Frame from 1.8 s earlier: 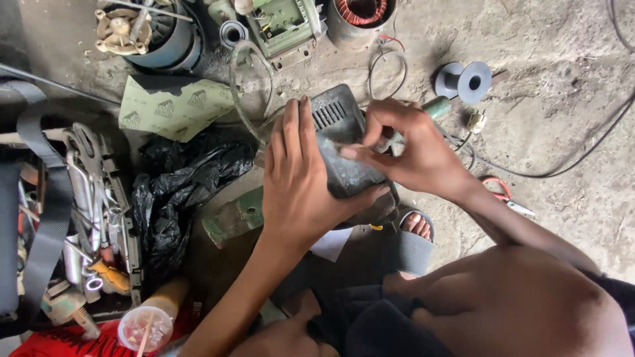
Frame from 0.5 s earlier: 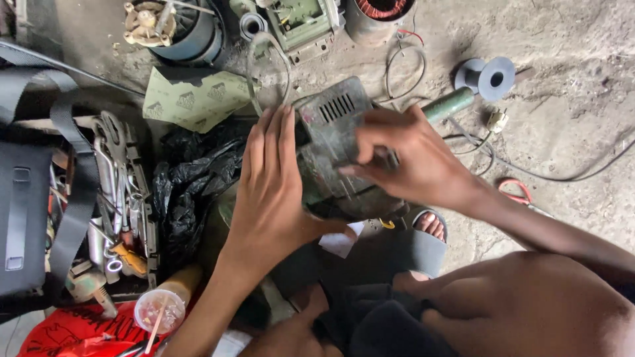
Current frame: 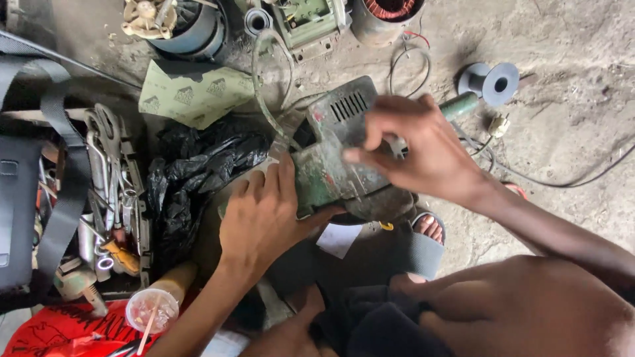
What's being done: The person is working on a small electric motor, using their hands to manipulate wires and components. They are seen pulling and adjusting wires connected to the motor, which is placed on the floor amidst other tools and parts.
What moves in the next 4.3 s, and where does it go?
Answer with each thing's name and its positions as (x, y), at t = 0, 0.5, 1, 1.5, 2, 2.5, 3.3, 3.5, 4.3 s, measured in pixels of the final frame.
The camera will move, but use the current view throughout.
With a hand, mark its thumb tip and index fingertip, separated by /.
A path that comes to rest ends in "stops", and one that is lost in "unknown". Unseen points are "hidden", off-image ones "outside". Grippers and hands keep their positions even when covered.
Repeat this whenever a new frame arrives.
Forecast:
worn green-grey electric drill with vented housing: (342, 156) (345, 158) (347, 160) (355, 161) (350, 153) (356, 151) stops
small folded piece of sandpaper: (352, 151) (344, 153) (359, 171) (346, 142) (379, 75) (422, 90) (421, 107) (423, 108) (412, 141)
left hand: (340, 205)/(281, 150) (342, 206)/(280, 153) (340, 205)/(281, 154) (341, 206)/(280, 149) (345, 207)/(280, 142) (356, 225)/(340, 131) (361, 215)/(369, 148) (378, 222)/(389, 156) (384, 217)/(375, 155)
right hand: (344, 149)/(380, 150) (344, 161)/(379, 157) (352, 165)/(385, 166) (346, 156)/(380, 151) (372, 85)/(397, 80) (418, 98)/(436, 94) (414, 119)/(427, 103) (414, 123)/(416, 101) (406, 153)/(411, 137)

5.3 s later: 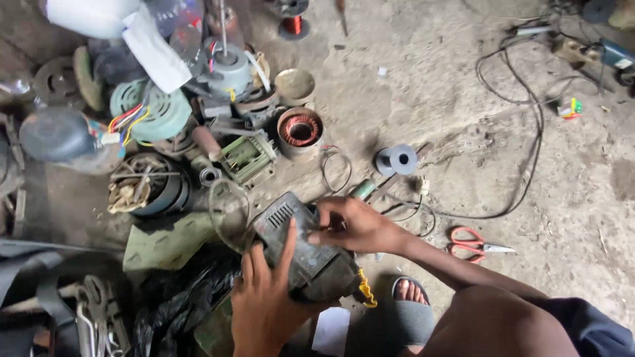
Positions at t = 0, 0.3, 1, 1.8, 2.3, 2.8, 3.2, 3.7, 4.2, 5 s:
small folded piece of sandpaper: (316, 235) (327, 244) (329, 245) (329, 253) (318, 243) (314, 235) (321, 240) (312, 233) (305, 228) (314, 245)
left hand: (338, 300)/(293, 221) (342, 295)/(294, 222) (334, 284)/(291, 215) (334, 286)/(292, 225) (339, 294)/(290, 225) (336, 285)/(290, 224) (306, 271)/(291, 223) (334, 285)/(289, 223) (331, 284)/(289, 223) (333, 289)/(261, 225)
right hand: (319, 245)/(332, 234) (324, 252)/(335, 241) (322, 252)/(337, 245) (324, 259)/(342, 252) (313, 244)/(336, 241) (314, 243)/(336, 237) (316, 245)/(335, 242) (311, 240)/(332, 235) (304, 233)/(326, 228) (310, 248)/(334, 240)

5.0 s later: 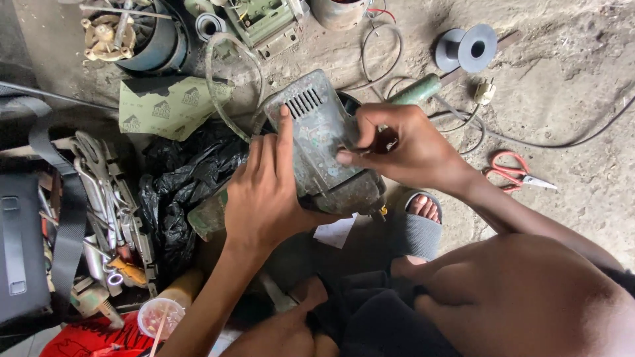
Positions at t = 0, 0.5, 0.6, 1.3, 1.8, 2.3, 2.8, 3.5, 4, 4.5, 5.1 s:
small folded piece of sandpaper: (346, 152) (336, 128) (349, 150) (349, 153) (330, 126) (344, 154) (413, 84) (406, 102) (395, 115) stops
left hand: (357, 206)/(281, 112) (351, 211)/(285, 115) (346, 207)/(286, 114) (356, 209)/(286, 108) (357, 213)/(287, 113) (356, 213)/(287, 112) (357, 226)/(284, 115) (353, 211)/(332, 120) (366, 218)/(358, 139) (363, 207)/(351, 131) (369, 203)/(362, 133)
right hand: (339, 154)/(373, 151) (332, 130)/(360, 133) (344, 150)/(372, 147) (340, 154)/(372, 153) (326, 132)/(358, 136) (334, 151)/(366, 153) (394, 87)/(419, 86) (394, 107)/(401, 94) (382, 126)/(388, 116) stops

